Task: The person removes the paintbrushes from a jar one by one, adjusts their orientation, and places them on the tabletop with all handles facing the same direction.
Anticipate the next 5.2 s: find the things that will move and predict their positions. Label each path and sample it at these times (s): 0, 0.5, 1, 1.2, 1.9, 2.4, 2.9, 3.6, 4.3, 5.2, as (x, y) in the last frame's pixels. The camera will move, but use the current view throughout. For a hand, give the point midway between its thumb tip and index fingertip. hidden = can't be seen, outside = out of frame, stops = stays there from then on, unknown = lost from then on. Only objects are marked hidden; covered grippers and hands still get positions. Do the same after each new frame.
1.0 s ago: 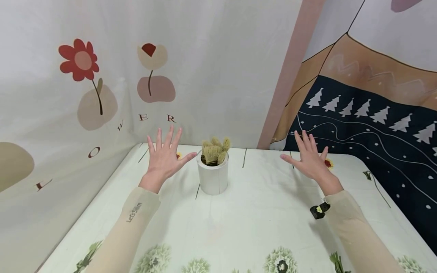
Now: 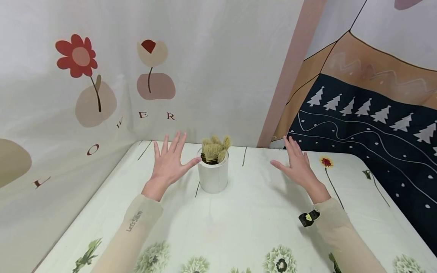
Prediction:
left hand: (187, 145) (189, 149) (192, 152) (193, 152) (196, 154) (197, 156) stops
right hand: (272, 148) (266, 151) (262, 151) (260, 152) (252, 151) (246, 151) (240, 149) (230, 147) (223, 147) (219, 145)

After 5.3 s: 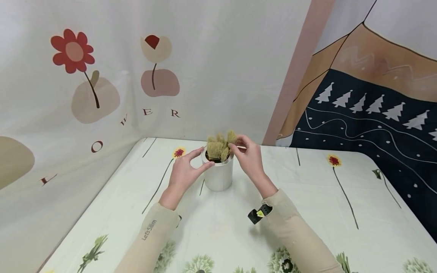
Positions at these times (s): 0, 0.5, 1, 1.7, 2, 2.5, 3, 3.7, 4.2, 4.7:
narrow paintbrush with orange handle: (231, 140) (232, 138) (232, 137) (246, 127) (254, 127) (261, 130) (264, 144) (250, 162) (248, 162) (246, 165)
right hand: (224, 142) (227, 134) (229, 126) (249, 111) (258, 109) (264, 115) (262, 127) (249, 152) stops

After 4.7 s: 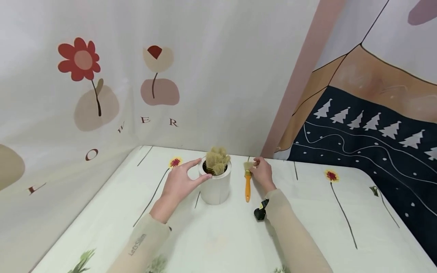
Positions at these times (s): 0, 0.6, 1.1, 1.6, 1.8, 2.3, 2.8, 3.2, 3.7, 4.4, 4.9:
narrow paintbrush with orange handle: (248, 180) (256, 190) stops
narrow paintbrush with orange handle: hidden hidden hidden hidden hidden (231, 176) (269, 177) hidden (270, 169) (263, 180) (263, 180)
right hand: (247, 164) (248, 157) (237, 154) (221, 161) (214, 167) (212, 170) (225, 148) (253, 132) (262, 147) (255, 167) (255, 167)

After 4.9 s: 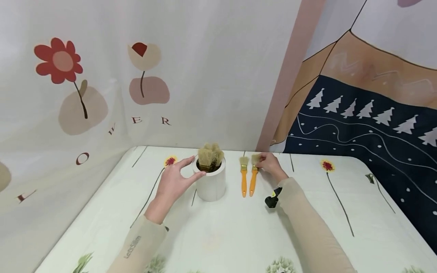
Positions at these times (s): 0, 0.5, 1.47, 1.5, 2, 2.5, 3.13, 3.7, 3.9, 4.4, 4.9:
wide paintbrush with orange handle: hidden hidden hidden hidden hidden (199, 162) (208, 151) (238, 131) (246, 133) (259, 157) (272, 177)
right hand: (251, 162) (250, 161) (248, 155) (246, 155) (209, 158) (200, 166) (210, 145) (243, 120) (254, 121) (269, 140) (268, 163)

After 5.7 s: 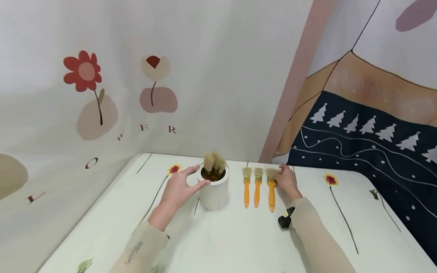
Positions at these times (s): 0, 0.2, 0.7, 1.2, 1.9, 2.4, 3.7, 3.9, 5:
wide paintbrush with orange handle: hidden hidden hidden hidden (208, 163) (212, 159) (277, 159) (281, 163) (281, 178)
right hand: (272, 171) (271, 170) (245, 161) (210, 165) (204, 161) (213, 150) (284, 132) (287, 140) (283, 169)

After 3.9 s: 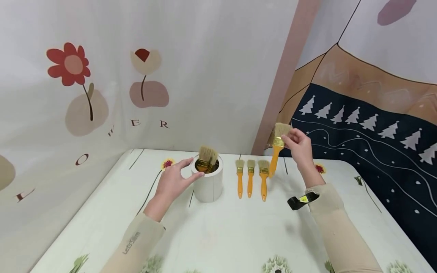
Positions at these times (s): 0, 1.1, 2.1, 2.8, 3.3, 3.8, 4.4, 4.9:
wide paintbrush with orange handle: (277, 149) (274, 168) (272, 168) (267, 172) stops
right hand: (278, 133) (274, 161) (273, 163) (275, 158) (270, 156) (260, 155) (246, 152) (231, 150)

